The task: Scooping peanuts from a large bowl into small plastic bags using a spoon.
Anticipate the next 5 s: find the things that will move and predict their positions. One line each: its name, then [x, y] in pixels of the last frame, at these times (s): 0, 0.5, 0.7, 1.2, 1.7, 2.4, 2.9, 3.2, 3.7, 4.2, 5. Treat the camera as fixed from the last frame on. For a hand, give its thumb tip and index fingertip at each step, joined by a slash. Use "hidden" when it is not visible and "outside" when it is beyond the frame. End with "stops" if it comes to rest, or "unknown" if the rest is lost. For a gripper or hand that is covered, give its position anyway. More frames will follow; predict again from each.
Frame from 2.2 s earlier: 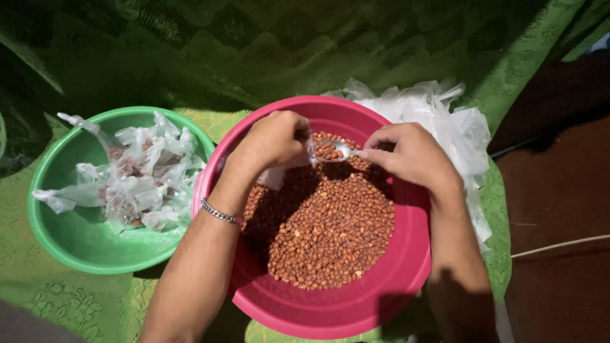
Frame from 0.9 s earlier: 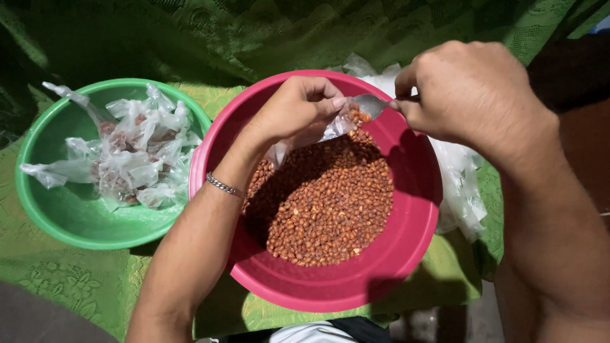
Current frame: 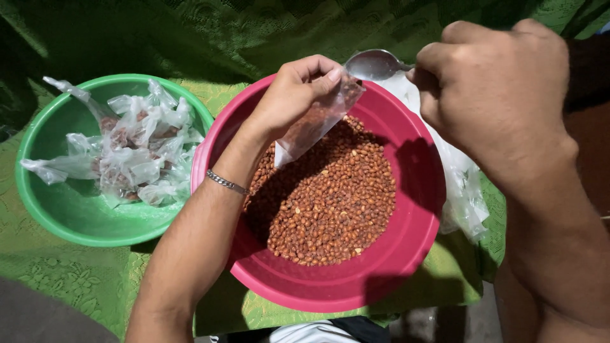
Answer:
metal spoon: [395, 66] [382, 50] [388, 46] [375, 57] [329, 160] [315, 185] [409, 134] [442, 125] [426, 135] [421, 139] [407, 120]
small clear plastic bag: [316, 122] [319, 114] [318, 110] [320, 94] [314, 90] [312, 94] [322, 99] [320, 141] [329, 149] [334, 152] [336, 143]
left hand: [342, 74]/[346, 80] [338, 62]/[344, 65] [339, 63]/[345, 64] [328, 50]/[330, 49] [318, 45]/[317, 44] [320, 51]/[316, 52] [333, 60]/[327, 66] [344, 120]/[346, 117] [364, 121]/[372, 124] [365, 121]/[370, 125] [360, 115]/[360, 119]
right hand: [433, 81]/[422, 81] [366, 92]/[369, 91] [361, 77]/[362, 75] [392, 69]/[392, 87] [342, 160]/[342, 162] [329, 182]/[337, 188] [437, 142]/[433, 143] [470, 131]/[472, 134] [444, 139]/[448, 144] [437, 143]/[439, 145] [422, 119]/[435, 116]

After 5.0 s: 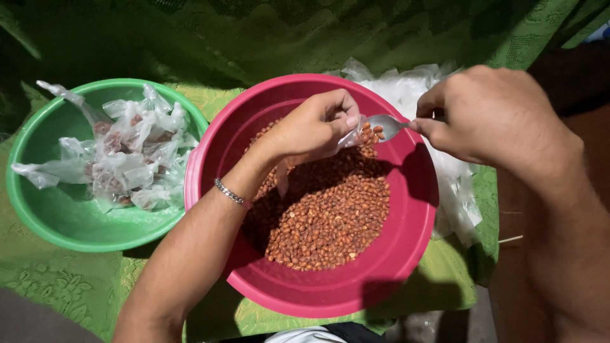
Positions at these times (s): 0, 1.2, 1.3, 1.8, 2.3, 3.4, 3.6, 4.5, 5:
metal spoon: [398, 126] [388, 64] [387, 66] [420, 81] [417, 87] [413, 94] [431, 93] [486, 86] [484, 85]
small clear plastic bag: [329, 149] [317, 131] [317, 131] [325, 130] [333, 127] [340, 131] [339, 137] [365, 116] [359, 112]
left hand: [353, 121]/[352, 125] [340, 83]/[338, 81] [336, 79]/[335, 78] [344, 81]/[339, 82] [349, 84]/[345, 81] [343, 83]/[355, 125] [357, 90]/[361, 127] [357, 122]/[350, 142] [351, 116]/[344, 136]
right hand: [413, 125]/[426, 122] [357, 108]/[360, 105] [351, 104]/[355, 97] [375, 92]/[373, 95] [374, 93]/[372, 92] [348, 102]/[354, 87] [375, 89]/[376, 87] [435, 71]/[436, 70] [436, 75]/[441, 70]

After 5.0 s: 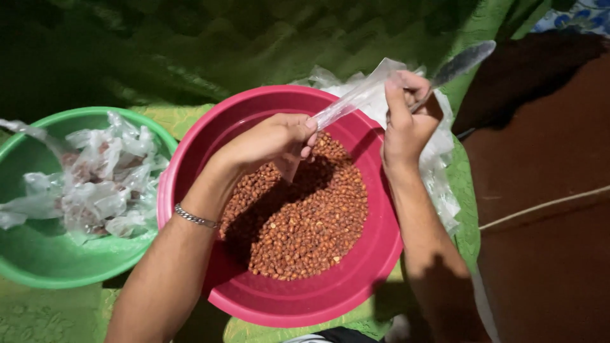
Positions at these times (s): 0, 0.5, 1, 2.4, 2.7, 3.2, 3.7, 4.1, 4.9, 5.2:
metal spoon: [437, 82] [323, 142] [308, 122] [343, 93] [324, 105] [330, 98] [322, 102] [308, 118] [343, 103] [346, 102]
small clear plastic bag: [324, 119] [301, 143] [294, 147] [317, 165] [310, 141] [311, 150] [312, 144] [300, 140] [311, 134] [309, 135]
left hand: [316, 124]/[313, 144] [308, 128]/[307, 144] [306, 126]/[303, 143] [330, 151]/[334, 145] [320, 160]/[307, 156] [306, 139]/[305, 144] [320, 117]/[310, 129] [317, 115]/[313, 117] [317, 113]/[318, 116] [323, 115]/[325, 116]
right hand: [392, 77]/[397, 71] [302, 146]/[305, 112] [306, 150]/[301, 116] [325, 122]/[321, 113] [315, 134]/[308, 122] [315, 127]/[314, 114] [310, 128]/[311, 118] [306, 139]/[302, 131] [311, 130]/[313, 115] [309, 125]/[311, 116]

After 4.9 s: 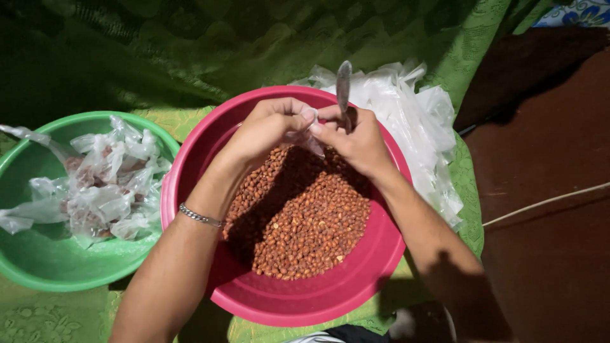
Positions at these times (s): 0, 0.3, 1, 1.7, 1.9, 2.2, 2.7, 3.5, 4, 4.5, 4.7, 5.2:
metal spoon: [343, 105] [346, 104] [343, 94] [343, 96] [344, 97] [342, 99] [312, 114] [306, 129] [316, 147] [432, 89] [457, 88] [453, 99]
small clear plastic bag: [311, 136] [309, 137] [330, 146] [332, 142] [333, 144] [331, 145] [232, 103] hidden hidden hidden hidden hidden
left hand: [317, 115]/[318, 118] [323, 117]/[325, 118] [320, 129]/[327, 112] [312, 110]/[309, 108] [307, 107]/[304, 105] [295, 103]/[297, 102] [206, 87]/[209, 83] [279, 80]/[277, 68] [266, 85]/[267, 75] [273, 90]/[274, 79] [272, 88]/[273, 78] [277, 90]/[278, 82]
right hand: [312, 132]/[313, 117] [309, 127]/[311, 118] [315, 121]/[324, 123] [320, 123]/[326, 131] [320, 126]/[325, 134] [316, 129]/[327, 139] [306, 126]/[312, 137] [312, 139]/[313, 143] [325, 153]/[323, 150] [431, 97]/[433, 91] [455, 101]/[454, 94] [442, 111]/[447, 110]

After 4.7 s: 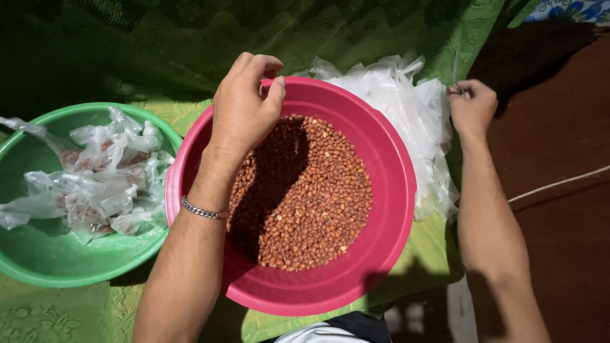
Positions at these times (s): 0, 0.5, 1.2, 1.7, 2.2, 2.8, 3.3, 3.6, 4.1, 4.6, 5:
metal spoon: [455, 81] [450, 92] [449, 39] [348, 89] [333, 107] [349, 107] [353, 84] [341, 94] [333, 93] [315, 128] [319, 140]
small clear plastic bag: hidden [432, 105] [367, 44] [295, 88] [291, 107] [289, 138] [290, 136] [306, 109] [289, 122] [261, 122] [262, 120]
left hand: [279, 78]/[280, 68] [284, 81]/[284, 73] [304, 94]/[308, 79] [296, 70]/[305, 73] [275, 56]/[277, 64] [295, 71]/[278, 104] [313, 103]/[294, 116] [318, 107]/[312, 107] [295, 98]/[291, 99] [261, 74]/[266, 78] [263, 66]/[266, 73]
right hand: [453, 94]/[452, 87] [440, 104]/[445, 103] [389, 56]/[401, 44] [316, 104]/[317, 102] [309, 129]/[310, 128] [322, 100]/[314, 94] [318, 107]/[327, 107] [310, 112]/[313, 115] [313, 110]/[314, 109] [329, 131]/[322, 131] [299, 154]/[300, 167]

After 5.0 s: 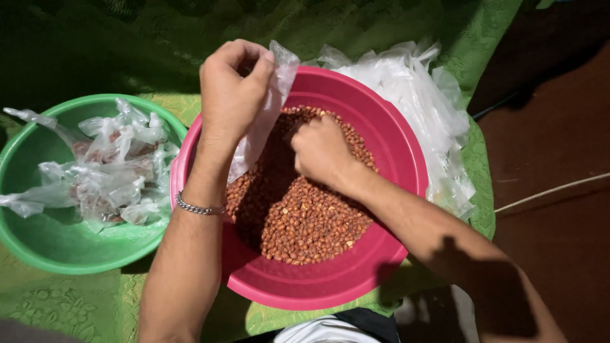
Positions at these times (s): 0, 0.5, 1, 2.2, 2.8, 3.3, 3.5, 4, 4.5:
metal spoon: [327, 133] [332, 150] [399, 110] [384, 86] [345, 119] [323, 121] [323, 121] [322, 133] [329, 122]
small clear plastic bag: [267, 112] [286, 125] [304, 151] [305, 140] [292, 102] [288, 93] [289, 97] [288, 94] [293, 97]
left hand: [267, 55]/[270, 63] [305, 77]/[300, 89] [331, 114]/[335, 119] [324, 88]/[325, 95] [290, 51]/[291, 53] [278, 40]/[280, 42] [285, 46]/[285, 48] [282, 47]/[282, 45] [296, 51]/[289, 38]
right hand: [307, 147]/[308, 160] [344, 151]/[342, 159] [419, 114]/[419, 111] [410, 99]/[427, 94] [360, 123]/[354, 125] [338, 124]/[341, 126] [336, 124]/[336, 127] [338, 137]/[335, 146] [323, 140]/[321, 120]

